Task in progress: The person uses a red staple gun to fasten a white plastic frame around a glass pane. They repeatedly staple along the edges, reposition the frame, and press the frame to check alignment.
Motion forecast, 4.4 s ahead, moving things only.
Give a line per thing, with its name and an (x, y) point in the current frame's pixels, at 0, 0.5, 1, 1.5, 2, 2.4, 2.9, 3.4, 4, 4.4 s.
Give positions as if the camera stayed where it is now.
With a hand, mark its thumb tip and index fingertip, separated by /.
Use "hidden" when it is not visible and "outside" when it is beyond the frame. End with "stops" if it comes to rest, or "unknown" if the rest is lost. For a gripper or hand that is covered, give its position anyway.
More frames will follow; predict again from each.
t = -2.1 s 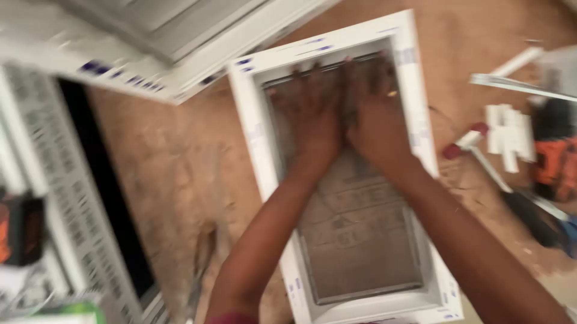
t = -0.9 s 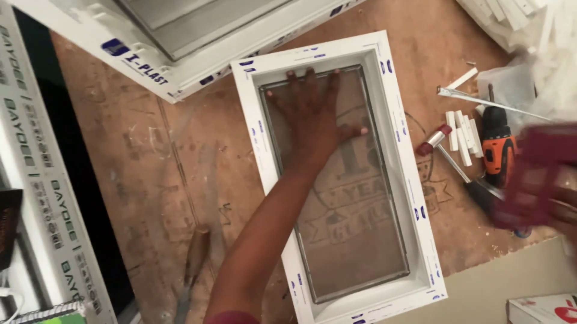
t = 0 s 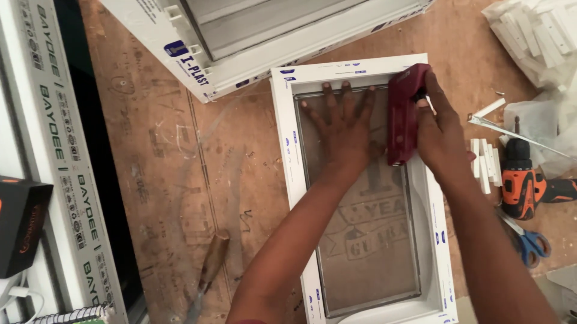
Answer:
white plastic window frame with pane: (361, 196) (367, 199) (366, 195) (364, 193) (364, 190) (370, 192) (370, 201) (374, 209) (380, 205) (374, 195)
red staple gun: (405, 113) (407, 112) (408, 117) (407, 115) (406, 113) (408, 112) (431, 127) (406, 138) (406, 131) (412, 134)
left hand: (384, 151)/(370, 87) (395, 100)/(392, 74) (438, 69)/(388, 53) (430, 67)/(395, 50) (428, 65)/(396, 46) (429, 63)/(395, 43) (400, 77)/(387, 64) (374, 130)/(370, 98) (364, 120)/(368, 97) (373, 116)/(382, 88)
right hand: (423, 108)/(430, 77) (424, 101)/(434, 70) (427, 102)/(439, 71) (435, 127)/(421, 130) (417, 134)/(415, 145) (409, 137)/(417, 142) (470, 141)/(441, 144) (446, 140)/(415, 149) (426, 131)/(414, 139) (429, 109)/(405, 128)

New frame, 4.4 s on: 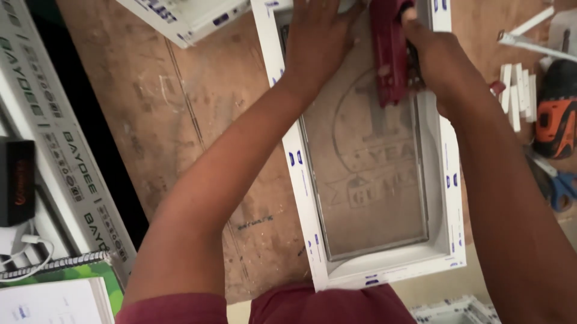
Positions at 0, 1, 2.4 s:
white plastic window frame with pane: (357, 131) (357, 150) (364, 134)
red staple gun: (392, 50) (380, 56) (382, 47)
left hand: (355, 40)/(363, 2) (339, 51)/(342, 18) outside
right hand: (409, 14)/(386, 46) (394, 31)/(378, 68) (392, 20)/(387, 62)

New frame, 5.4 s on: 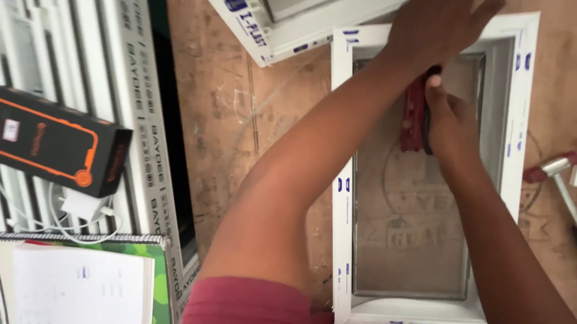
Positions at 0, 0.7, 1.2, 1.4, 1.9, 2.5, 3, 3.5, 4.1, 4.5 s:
white plastic window frame with pane: (424, 178) (416, 195) (423, 202) (424, 203) (422, 204) (433, 198) (441, 194) (445, 197) (421, 195) (416, 201)
red staple gun: (417, 106) (422, 158) (401, 170) (394, 163) (385, 156) (386, 157) (390, 148) (396, 152) (374, 158) (368, 162)
left hand: outside (350, 165)/(368, 137) (381, 158)/(345, 137) (374, 150)/(344, 132) (358, 152)/(349, 141) (432, 72)/(408, 80) (418, 57)/(413, 60) (426, 55)/(422, 54) (352, 156)/(337, 137) (356, 172)/(344, 136)
right hand: (438, 75)/(412, 106) (442, 152)/(413, 166) (417, 158)/(392, 171) (414, 148)/(388, 168) (396, 143)/(377, 165) (404, 135)/(383, 163) (407, 128)/(395, 168) (418, 127)/(398, 156) (391, 141)/(379, 160) (378, 143)/(369, 169)

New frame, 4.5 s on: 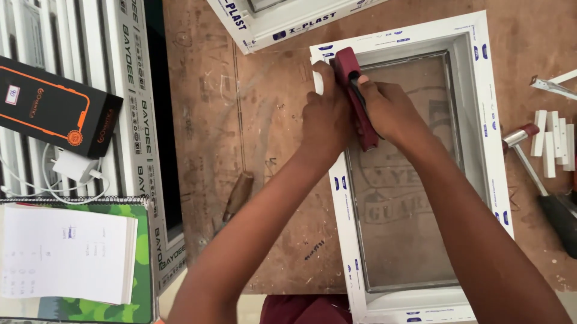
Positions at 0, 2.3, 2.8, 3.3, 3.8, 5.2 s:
white plastic window frame with pane: (411, 173) (406, 164) (406, 164) (394, 181) (332, 195) (367, 205)
red staple gun: (356, 97) hidden hidden outside hidden hidden
left hand: (347, 117)/(335, 81) (292, 259)/(288, 241) outside outside outside (377, 122)/(381, 93)

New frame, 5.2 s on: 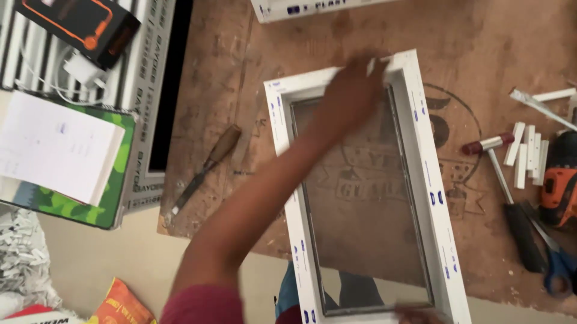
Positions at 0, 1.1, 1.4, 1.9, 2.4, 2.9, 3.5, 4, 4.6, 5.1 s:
white plastic window frame with pane: (362, 202) (376, 204) (373, 198) (382, 193) (374, 189) (362, 182) (372, 182) (389, 175) (350, 157) (356, 159)
left hand: (376, 93)/(383, 71) (362, 155)/(354, 119) (359, 146)/(361, 116) (318, 175)/(319, 148) (311, 166)/(321, 142) (306, 163)/(318, 139) (300, 178)/(301, 135) (323, 301)/(310, 282) (334, 285)/(350, 281) (329, 215)/(318, 195)

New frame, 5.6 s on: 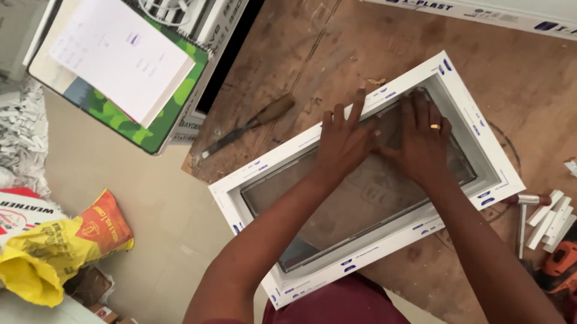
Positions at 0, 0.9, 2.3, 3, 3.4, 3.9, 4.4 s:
white plastic window frame with pane: (361, 182) (366, 182) (362, 183) (360, 177) (363, 180) (379, 177) (374, 175)
red staple gun: hidden hidden (573, 245) (437, 123) (441, 133) (450, 129) (444, 123)
left hand: (375, 135)/(376, 118) (382, 128)/(384, 109) (387, 132)/(390, 113) (392, 132)/(390, 110) (470, 65)/(444, 44) (484, 56)/(466, 68) (486, 52)/(469, 67)
right hand: (373, 147)/(400, 103) (377, 144)/(405, 100) outside/(541, 236) (449, 107)/(447, 127) (453, 106)/(451, 135) (463, 110)/(455, 145) (457, 110)/(449, 132)

